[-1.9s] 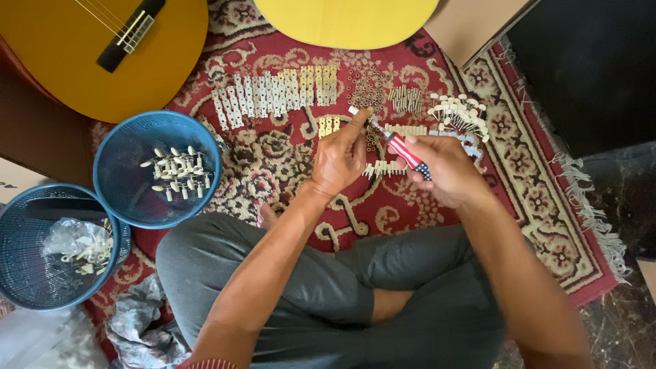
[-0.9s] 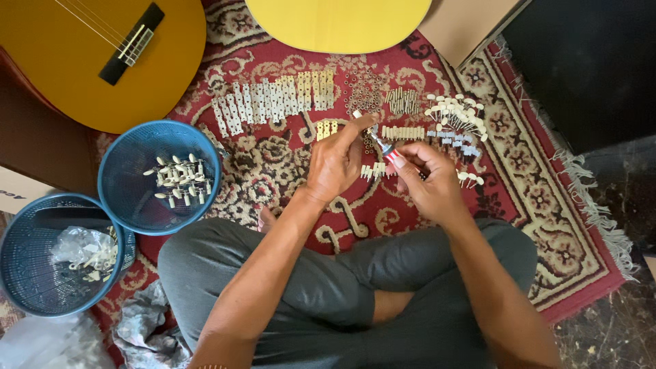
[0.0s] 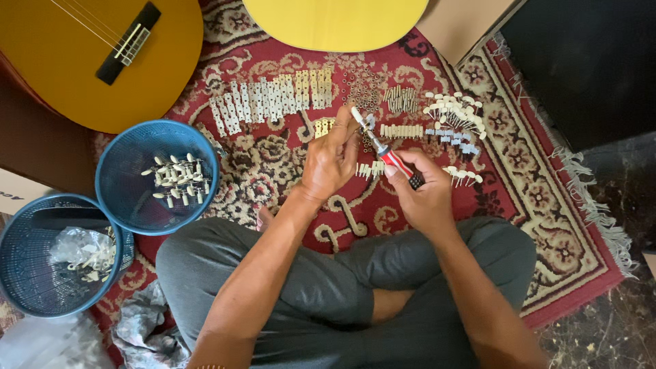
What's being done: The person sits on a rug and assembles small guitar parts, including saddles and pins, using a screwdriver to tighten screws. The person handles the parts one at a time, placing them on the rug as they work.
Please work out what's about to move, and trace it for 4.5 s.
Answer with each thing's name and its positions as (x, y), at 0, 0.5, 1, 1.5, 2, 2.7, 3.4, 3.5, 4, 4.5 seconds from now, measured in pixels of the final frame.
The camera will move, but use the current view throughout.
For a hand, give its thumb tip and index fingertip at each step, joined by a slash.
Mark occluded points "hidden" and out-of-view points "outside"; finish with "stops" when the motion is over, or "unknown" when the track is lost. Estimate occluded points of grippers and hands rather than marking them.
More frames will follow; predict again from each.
left hand: (350, 139)/(347, 103) (352, 143)/(348, 110) (353, 143)/(350, 111) (353, 151)/(353, 125) (344, 121)/(355, 127) (351, 123)/(355, 134) (355, 123)/(357, 131) (352, 123)/(356, 129) (356, 125)/(357, 132) (360, 126)/(355, 131)
right hand: (388, 167)/(391, 157) (382, 169)/(393, 159) (400, 163)/(390, 173) (392, 172)/(384, 172) (394, 172)/(386, 174) (383, 176)/(393, 161) (385, 172)/(396, 158) (393, 170)/(398, 157) (396, 167)/(402, 152) (397, 168)/(401, 161)

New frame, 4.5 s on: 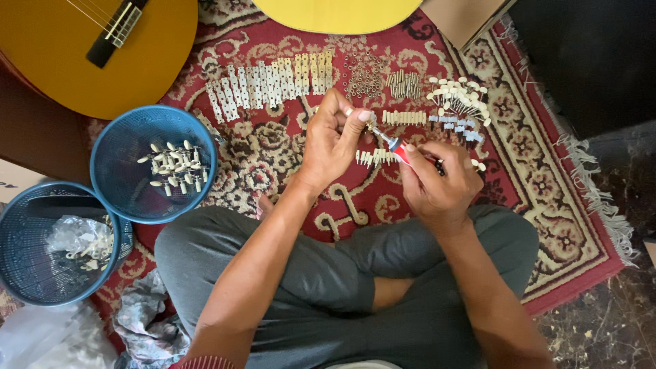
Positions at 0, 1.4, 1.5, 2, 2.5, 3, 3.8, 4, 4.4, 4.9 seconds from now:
left hand: (363, 111)/(358, 116) (352, 106)/(366, 111) (352, 105)/(366, 112) (350, 104)/(363, 115) (351, 103)/(363, 113) (355, 106)/(368, 114) (359, 105)/(367, 111) (358, 105)/(366, 112) (361, 107)/(369, 112) (353, 108)/(363, 115)
right hand: (401, 154)/(405, 147) (399, 156)/(402, 140) (398, 155)/(398, 141) (392, 160)/(395, 150) (402, 156)/(398, 149) (416, 152)/(401, 163) (421, 151)/(400, 154) (410, 162)/(414, 148) (401, 170)/(414, 150) (399, 166)/(411, 153)

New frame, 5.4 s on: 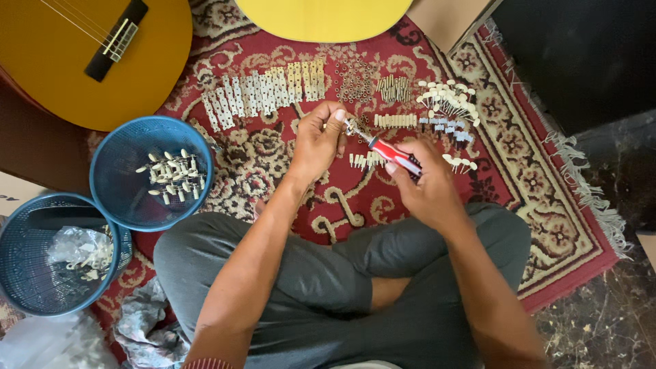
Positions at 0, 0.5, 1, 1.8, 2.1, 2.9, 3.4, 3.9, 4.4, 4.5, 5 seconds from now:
left hand: (336, 111)/(347, 118) (336, 112)/(346, 119) (338, 111)/(348, 117) (341, 109)/(350, 115) (341, 107)/(350, 112) (346, 112)/(355, 119) (350, 112)/(360, 118) (349, 111)/(358, 117) (350, 114)/(359, 120) (349, 115)/(359, 121) (350, 121)/(359, 127)
right hand: (392, 166)/(396, 153) (395, 155)/(393, 145) (394, 159)/(392, 153) (400, 157)/(396, 163) (392, 170)/(403, 154) (402, 156)/(394, 149) (400, 159)/(389, 153) (384, 169)/(394, 144) (384, 175)/(394, 155) (388, 162)/(392, 152) (386, 167)/(391, 160)

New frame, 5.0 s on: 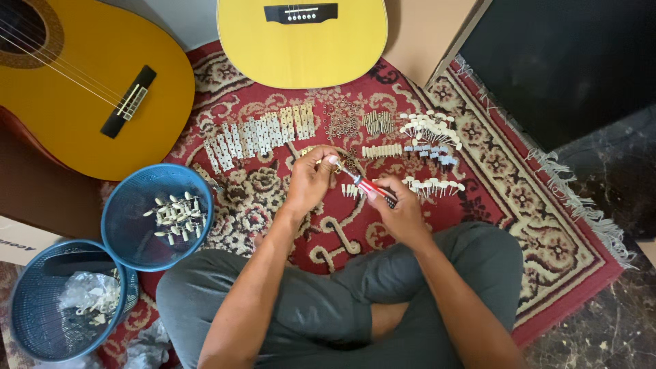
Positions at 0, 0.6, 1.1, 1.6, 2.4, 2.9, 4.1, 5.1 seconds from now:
flag-patterned screwdriver: (367, 187) (363, 190) (364, 191) (361, 189) (364, 195) (359, 198) (373, 177) (355, 203)
gold tuner plate assembly: (337, 165) (338, 167) (339, 168) (335, 169) (337, 175) (330, 170) (344, 182) (344, 187)
left hand: (331, 156)/(339, 161) (333, 157)/(340, 162) (335, 159)/(342, 164) (330, 161)/(339, 165) (335, 166)/(341, 172) (321, 153)/(333, 161) (342, 162)/(356, 166) (346, 165)/(358, 173)
right hand: (369, 195)/(373, 188) (372, 194)/(360, 194) (375, 193)/(363, 201) (358, 198)/(364, 191) (358, 202)/(358, 195) (365, 191)/(350, 202) (359, 183)/(358, 180) (365, 189)/(359, 188)

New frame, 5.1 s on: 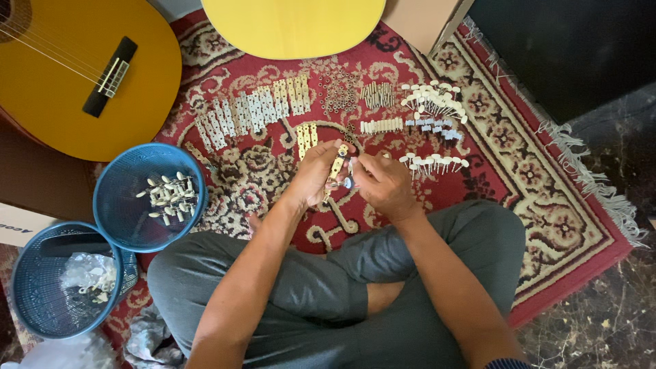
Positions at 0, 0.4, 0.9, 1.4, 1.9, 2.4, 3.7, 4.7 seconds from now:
flag-patterned screwdriver: (350, 181) (369, 155) (357, 173) (375, 163) (384, 157) (386, 155) (375, 144) (328, 210)
gold tuner plate assembly: (337, 165) (335, 165) (336, 166) (343, 165) (350, 162) (359, 165) (329, 154) (278, 138)
left hand: (339, 142)/(352, 149) (335, 140)/(350, 145) (338, 143)/(350, 148) (344, 145)/(350, 148) (345, 149)/(357, 135) (359, 173)/(359, 136) (329, 149)/(335, 140) (275, 122)/(285, 117)
right hand: (360, 166)/(354, 166) (353, 161)/(354, 167) (361, 167)/(353, 164) (356, 164)/(357, 160) (365, 157)/(364, 149) (367, 156)/(368, 146) (372, 155)/(370, 157) (329, 219)/(332, 205)

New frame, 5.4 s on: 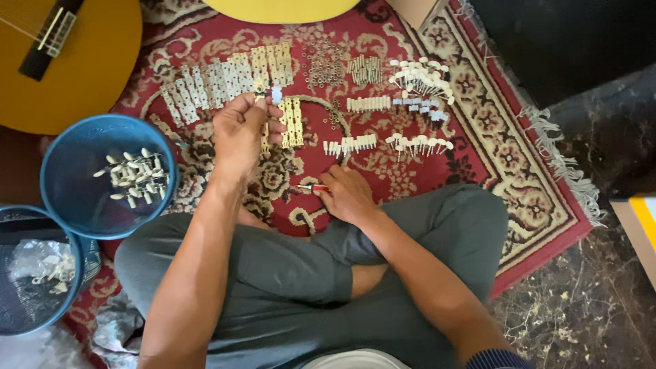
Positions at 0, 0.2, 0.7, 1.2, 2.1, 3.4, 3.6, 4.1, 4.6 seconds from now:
gold tuner plate assembly: (263, 118) (277, 118) (287, 121) (286, 121) (298, 113) (313, 126) (307, 125) stops
small tuning peg with dark shaft: hidden hidden hidden (427, 107) (335, 123) (319, 135) (313, 138) stops
left hand: (260, 102)/(269, 102) (276, 107)/(284, 102) (283, 113)/(294, 100) (277, 117)/(296, 99) (306, 126)/(311, 106) (310, 140)/(325, 122) (303, 130)/(314, 127) (297, 135)/(308, 131) (295, 131)/(306, 130)
right hand: (319, 195)/(322, 183) (336, 179)/(335, 174) (425, 116)/(424, 104) (432, 114)/(430, 112) (345, 124)/(336, 116) (324, 132)/(328, 139) (318, 137)/(317, 141) (314, 147)/(311, 148) (316, 143)/(315, 144)

